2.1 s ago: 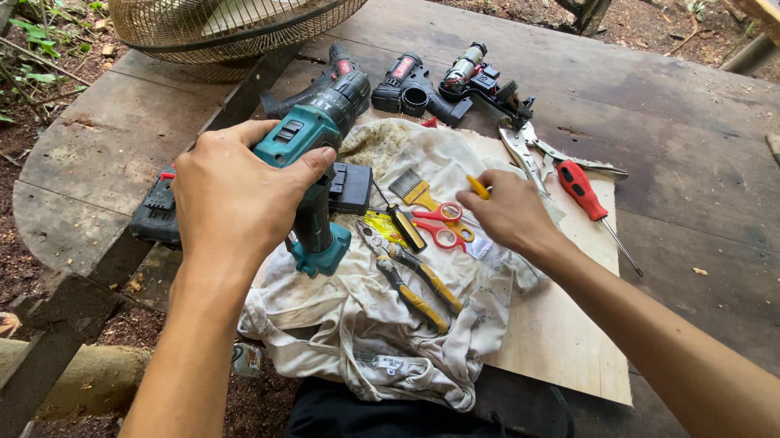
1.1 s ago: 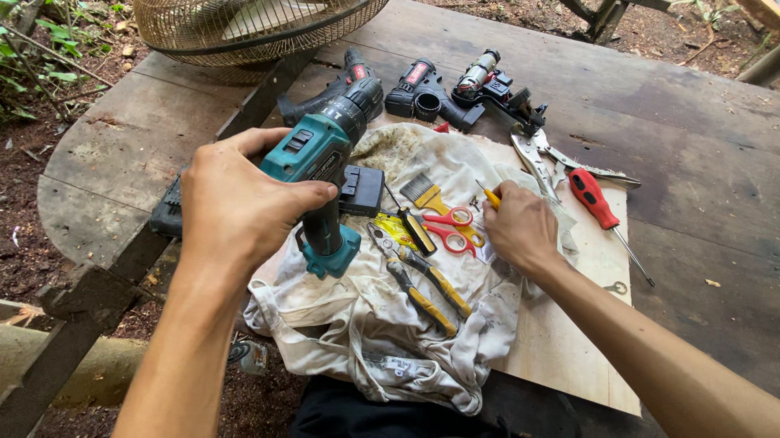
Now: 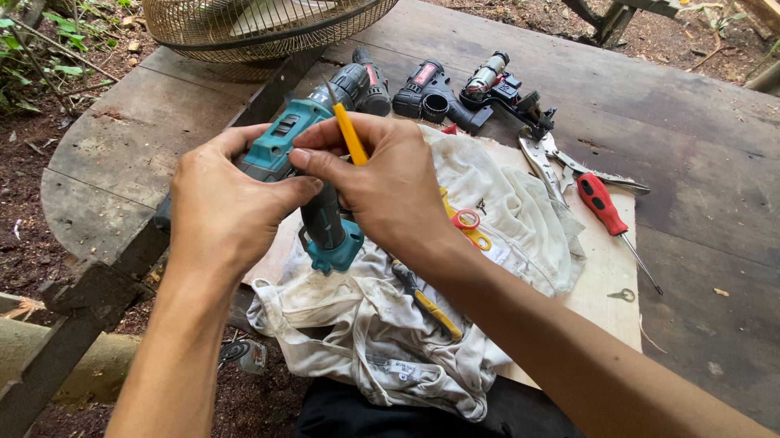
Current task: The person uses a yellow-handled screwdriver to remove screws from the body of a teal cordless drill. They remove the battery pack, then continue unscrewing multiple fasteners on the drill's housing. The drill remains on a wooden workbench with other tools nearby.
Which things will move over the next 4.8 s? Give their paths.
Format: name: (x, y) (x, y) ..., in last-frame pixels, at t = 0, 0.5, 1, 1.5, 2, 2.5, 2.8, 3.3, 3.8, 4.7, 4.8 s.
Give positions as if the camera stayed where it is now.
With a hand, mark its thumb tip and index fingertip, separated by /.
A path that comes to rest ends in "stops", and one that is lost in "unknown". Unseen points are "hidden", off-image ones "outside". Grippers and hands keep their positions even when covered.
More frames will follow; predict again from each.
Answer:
teal cordless drill: (305, 136) (297, 133) (298, 137) (290, 151) (298, 154) (297, 155) (298, 154) (298, 152) (305, 147) (315, 148) (314, 148)
yellow-handled screwdriver: (349, 131) (331, 137) (339, 143) (337, 144) (341, 156) (342, 160) (347, 143) (351, 146) (362, 148) (350, 170) (343, 170)
left hand: (313, 185)/(277, 135) (313, 178)/(291, 136) (316, 180)/(294, 136) (324, 185)/(302, 138) (334, 175)/(305, 132) (336, 171)/(306, 131) (336, 177)/(312, 135) (335, 172)/(314, 134) (337, 171)/(313, 134) (322, 177)/(288, 133) (321, 175)/(289, 132)
right hand: (300, 158)/(303, 154) (290, 161)/(291, 150) (299, 160)/(304, 142) (308, 155)/(315, 141) (322, 151)/(335, 139) (316, 157)/(332, 146) (315, 151)/(327, 141) (314, 156)/(328, 145) (314, 158)/(330, 147) (355, 188)/(351, 155) (351, 191)/(348, 156)

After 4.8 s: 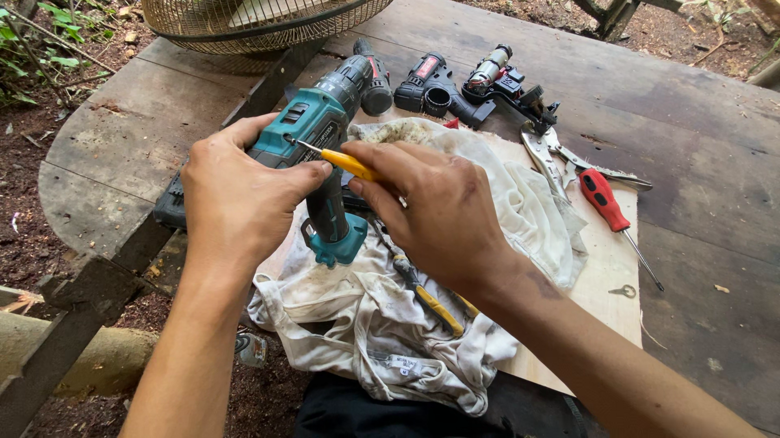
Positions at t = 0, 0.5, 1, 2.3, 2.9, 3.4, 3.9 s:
teal cordless drill: (317, 140) (317, 140) (326, 138) (337, 142) (347, 141) stops
yellow-handled screwdriver: (346, 162) (334, 153) (365, 163) (351, 161) (367, 163) (365, 162) (395, 169)
left hand: (323, 167)/(291, 123) (325, 170)/(293, 125) (331, 164)/(300, 116) (346, 160)/(300, 103) (353, 168)/(305, 110) (362, 165)/(316, 107) (361, 169)/(317, 110)
right hand: (354, 183)/(351, 147) (355, 173)/(341, 133) (354, 175)/(378, 151) (377, 166)/(377, 176) (372, 169)/(384, 167) (377, 157)/(377, 156) (378, 175)/(382, 155)

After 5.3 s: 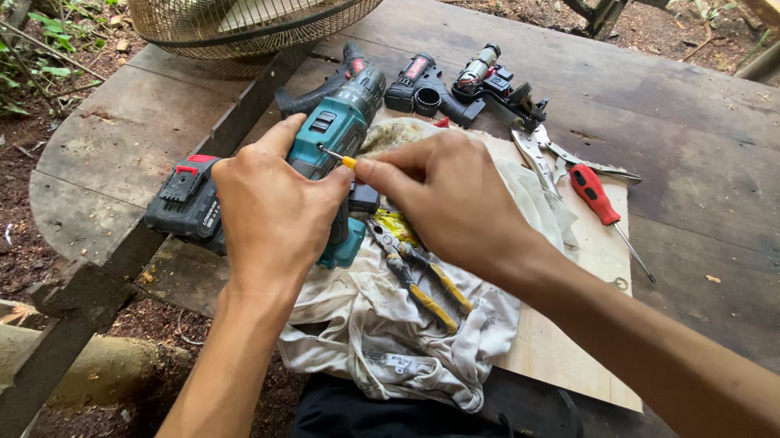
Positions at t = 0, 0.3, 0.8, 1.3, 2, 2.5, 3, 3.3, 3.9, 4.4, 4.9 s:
yellow-handled screwdriver: (351, 163) (353, 165) (359, 162) (381, 174) (361, 163) (369, 166) (364, 166) (368, 172) (371, 167) (372, 172) (393, 175)
left hand: (348, 165)/(305, 109) (349, 167)/(307, 112) (351, 170)/(310, 113) (348, 168)/(306, 113) (358, 168)/(316, 110) (358, 168)/(324, 109) (357, 168)/(333, 114) (357, 169)/(337, 115) (359, 170)/(342, 113) (365, 174)/(350, 116) (361, 174)/(342, 113)
right hand: (365, 168)/(366, 168) (356, 170)/(379, 198) (366, 174)/(377, 164) (385, 202)/(393, 189) (387, 172)/(396, 198) (394, 175)/(406, 196) (378, 193)/(372, 160) (378, 187)/(381, 195) (381, 183)/(380, 159) (385, 171)/(385, 202) (382, 190)/(410, 185)

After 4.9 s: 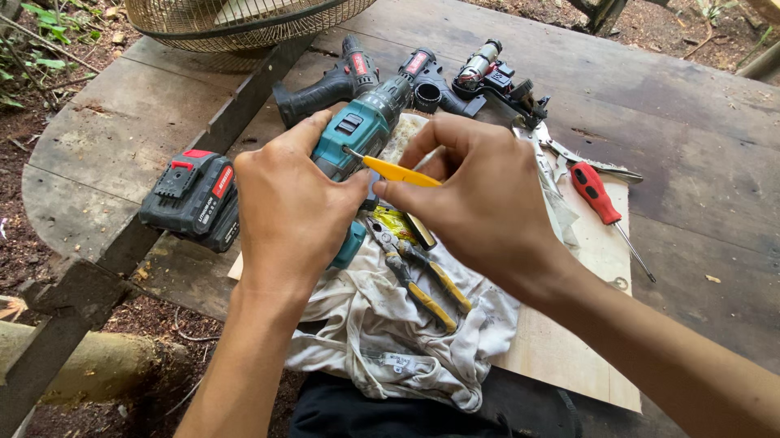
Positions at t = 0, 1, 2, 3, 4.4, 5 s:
teal cordless drill: (353, 139) (347, 134) (342, 134) (342, 135) (317, 139) (320, 143)
yellow-handled screwdriver: (397, 173) (377, 160) (382, 168) (383, 167) (486, 176) (489, 190)
left hand: (364, 171)/(346, 108) (356, 164)/(316, 105) (349, 156)/(318, 100) (356, 158)/(326, 108) (316, 127)/(278, 97) (328, 161)/(287, 102)
right hand: (386, 188)/(414, 182) (386, 172)/(398, 176) (349, 183)/(373, 157) (367, 150)/(371, 186) (473, 189)/(478, 183) (475, 198)/(488, 191)

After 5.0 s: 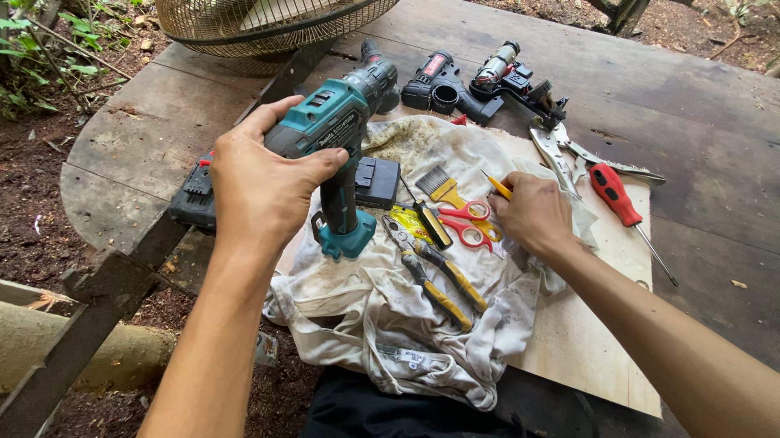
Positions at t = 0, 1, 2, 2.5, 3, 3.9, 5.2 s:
teal cordless drill: (335, 140) (303, 146) (350, 170) (363, 167) (372, 157) (344, 145) (346, 173)
yellow-handled screwdriver: (502, 189) (495, 191) (447, 148) (430, 151) (433, 134) (409, 187) (388, 220)
left hand: (342, 158)/(304, 101) (273, 125)/(266, 121) (286, 160)/(320, 153) (302, 162)/(334, 149) (344, 188)/(368, 157) (351, 173)/(345, 134) (350, 211)/(339, 175)
right hand: (488, 197)/(501, 190) (494, 203)/(503, 195) (423, 162)/(429, 161) (409, 168)/(414, 162) (413, 150)/(417, 139) (388, 207)/(395, 199) (378, 232)/(391, 223)

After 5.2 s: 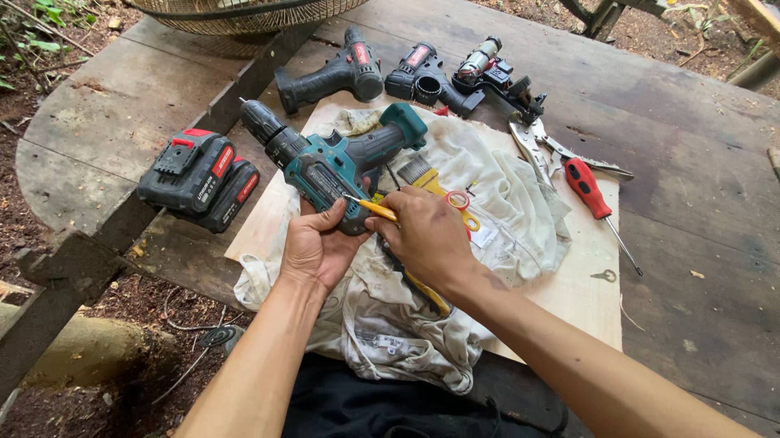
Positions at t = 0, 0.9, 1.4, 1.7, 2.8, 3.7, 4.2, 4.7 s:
yellow-handled screwdriver: (379, 211) (375, 215) (372, 218) (372, 218) (377, 218) (394, 236) stops
left hand: (341, 202)/(329, 166) (346, 208)/(335, 170) (345, 209)/(333, 169) (347, 210)/(334, 170) (349, 209)/(332, 169) (349, 214)/(331, 170) (351, 217)/(329, 172) (351, 221)/(328, 173)
right hand: (369, 222)/(381, 214) (369, 226)/(385, 220) (373, 231)/(390, 228) (375, 230)/(385, 224) (373, 225)/(384, 223) (400, 240)/(404, 228) (398, 239)/(400, 226) (395, 241)/(408, 238)

